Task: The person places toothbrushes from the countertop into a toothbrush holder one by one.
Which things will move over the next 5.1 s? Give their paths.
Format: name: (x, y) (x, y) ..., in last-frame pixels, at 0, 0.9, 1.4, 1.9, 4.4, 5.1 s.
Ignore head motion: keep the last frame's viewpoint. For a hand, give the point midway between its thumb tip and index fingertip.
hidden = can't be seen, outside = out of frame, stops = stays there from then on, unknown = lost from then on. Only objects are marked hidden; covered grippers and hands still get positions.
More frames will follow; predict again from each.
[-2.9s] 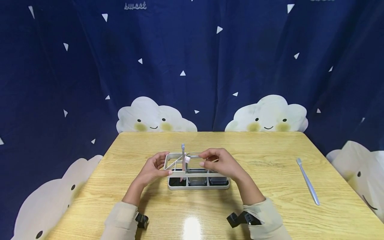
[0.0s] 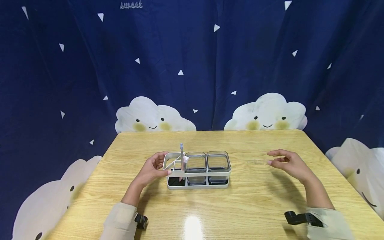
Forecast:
right hand: (270, 157) (292, 161) (300, 163) (304, 164) (306, 170) unknown

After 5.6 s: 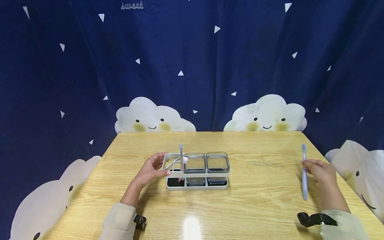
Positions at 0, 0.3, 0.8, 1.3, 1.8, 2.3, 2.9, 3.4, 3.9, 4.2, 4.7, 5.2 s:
light blue toothbrush: hidden (303, 169) (298, 161) (290, 157) (283, 155) (272, 152) (261, 147) (250, 144) (241, 140) (233, 140) (222, 139) (210, 140)

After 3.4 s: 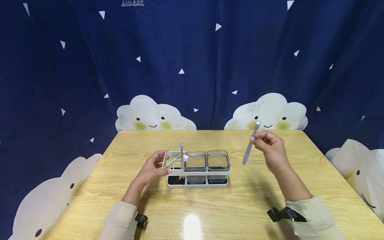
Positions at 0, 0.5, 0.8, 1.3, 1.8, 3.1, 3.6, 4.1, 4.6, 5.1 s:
light blue toothbrush: (251, 143) (242, 139) (234, 139) (223, 138) (210, 138) (188, 143) (185, 151) (183, 155) (181, 159) (181, 159)
right hand: (254, 138) (244, 133) (236, 134) (226, 133) (214, 133) (191, 138) (189, 146) (186, 151) (183, 156) (184, 157)

